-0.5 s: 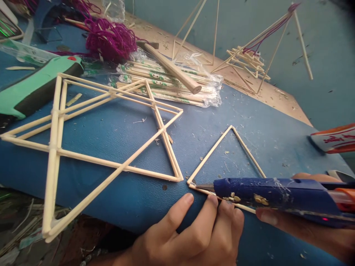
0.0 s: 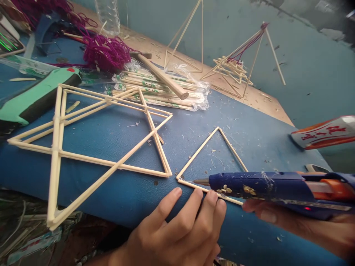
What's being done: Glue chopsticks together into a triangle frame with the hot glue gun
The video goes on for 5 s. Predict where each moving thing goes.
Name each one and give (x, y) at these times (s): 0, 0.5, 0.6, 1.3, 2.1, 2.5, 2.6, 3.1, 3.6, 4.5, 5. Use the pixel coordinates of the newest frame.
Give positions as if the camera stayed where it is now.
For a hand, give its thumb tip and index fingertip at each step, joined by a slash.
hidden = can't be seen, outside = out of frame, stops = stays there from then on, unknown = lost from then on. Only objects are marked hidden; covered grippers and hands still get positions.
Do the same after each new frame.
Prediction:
blue hot glue gun: hidden outside (319, 172) (273, 158) stops

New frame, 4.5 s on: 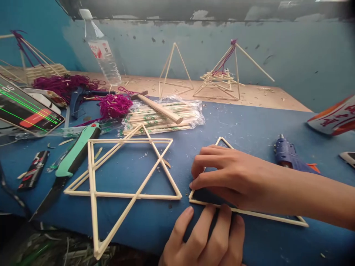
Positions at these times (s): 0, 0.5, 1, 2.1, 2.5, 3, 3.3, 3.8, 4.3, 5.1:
clear and green plastic chopstick wrapper: hidden hidden hidden (60, 190) (60, 190) (60, 190) outside (244, 94) (255, 102) (255, 102)
left hand: outside/(241, 220) outside/(244, 223) outside/(243, 223) (241, 263)/(243, 224) (244, 263)/(243, 223) (246, 263)/(243, 227) (223, 244)/(219, 228) (242, 263)/(248, 227) (242, 262)/(244, 224) (242, 258)/(251, 227)
right hand: (203, 184)/(196, 196) (205, 186)/(194, 196) (201, 189)/(195, 198) (198, 193)/(195, 198) (198, 194)/(196, 200) (193, 195)/(183, 199) outside/(147, 261) (262, 90)/(248, 82) (196, 197)/(191, 199) (297, 140)/(260, 148)

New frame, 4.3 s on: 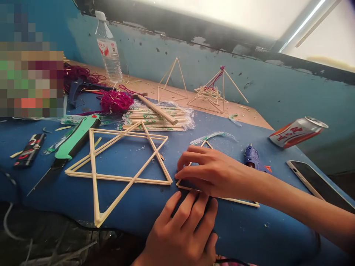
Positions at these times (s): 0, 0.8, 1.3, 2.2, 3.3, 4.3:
blue hot glue gun: (254, 159) (254, 159) (266, 165) hidden (267, 157) (267, 157)
left hand: (213, 230)/(217, 202) (213, 226)/(221, 203) (208, 220)/(218, 200) (208, 239)/(226, 222) (215, 247)/(230, 229) unknown
right hand: (184, 181)/(179, 183) (253, 141)/(232, 146) (279, 180)/(266, 162) (262, 137)/(246, 133) (302, 130)/(281, 123) (286, 132)/(267, 128)

